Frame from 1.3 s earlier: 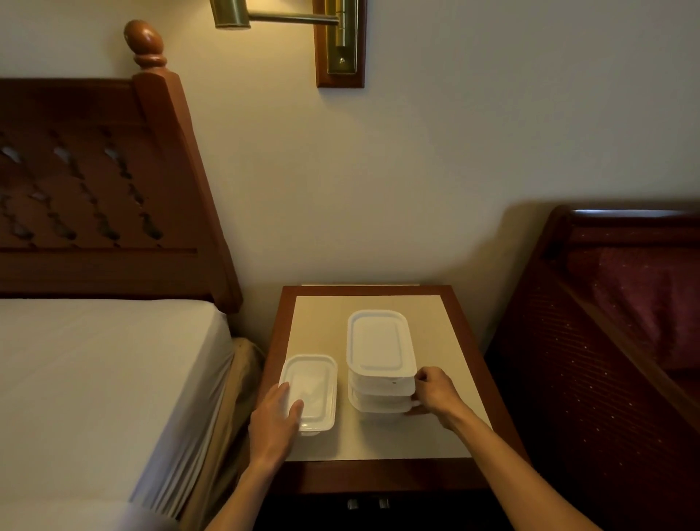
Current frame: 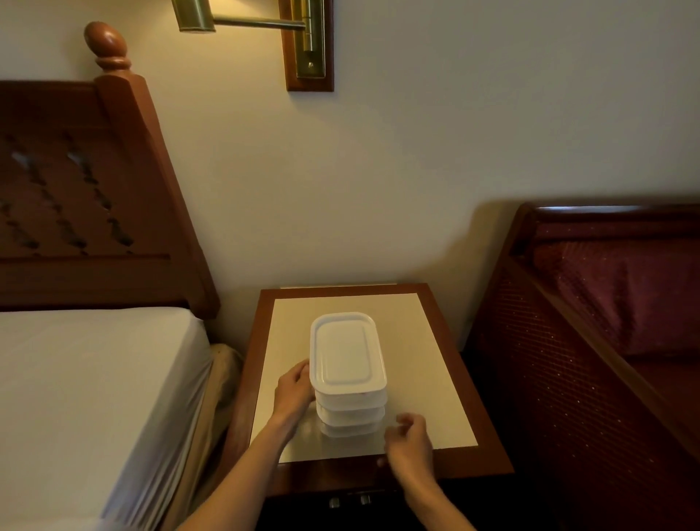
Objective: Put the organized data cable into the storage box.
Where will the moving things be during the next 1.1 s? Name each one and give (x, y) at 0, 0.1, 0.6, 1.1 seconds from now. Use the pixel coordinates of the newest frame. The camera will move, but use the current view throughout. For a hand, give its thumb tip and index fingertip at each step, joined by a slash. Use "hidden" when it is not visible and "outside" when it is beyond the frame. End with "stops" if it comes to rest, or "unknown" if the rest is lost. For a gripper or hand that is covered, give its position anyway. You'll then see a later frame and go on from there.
white lidded plastic box: (348, 357) (347, 358) (320, 344) (302, 280)
white lidded plastic box: (351, 413) (351, 414) (318, 388) (302, 314)
white lidded plastic box: (351, 429) (351, 429) (311, 393) (293, 304)
left hand: (321, 369)/(326, 366) (332, 371)/(336, 365) (290, 396)/(286, 385) (284, 327)/(271, 321)
right hand: (391, 428)/(395, 420) (365, 445)/(370, 447) (357, 387)/(354, 394) (335, 318)/(331, 317)

